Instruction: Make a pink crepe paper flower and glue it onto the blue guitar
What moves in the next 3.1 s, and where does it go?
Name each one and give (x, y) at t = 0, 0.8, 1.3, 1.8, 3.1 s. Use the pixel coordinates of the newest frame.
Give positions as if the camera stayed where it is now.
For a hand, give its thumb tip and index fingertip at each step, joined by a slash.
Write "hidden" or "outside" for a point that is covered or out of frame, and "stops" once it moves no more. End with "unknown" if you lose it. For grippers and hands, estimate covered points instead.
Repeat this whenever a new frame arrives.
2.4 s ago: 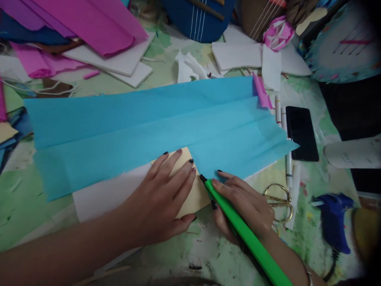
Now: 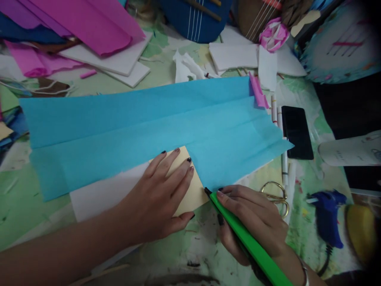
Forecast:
green utility knife: (249, 241) (267, 197) (255, 193) (253, 194) (227, 186)
pale yellow card: (180, 186) (159, 200) (105, 218) stops
large light blue crepe paper sheet: (159, 132) (159, 132) (159, 132) (168, 142) (163, 138)
left hand: (192, 209)/(196, 173) (171, 222)/(174, 188) (185, 230)/(191, 195) (190, 216)/(193, 195) (174, 203)/(187, 194)
right hand: (226, 212)/(219, 198) (236, 175)/(236, 156) (236, 171)/(232, 162) (232, 174)/(229, 166) (210, 179)/(207, 168)

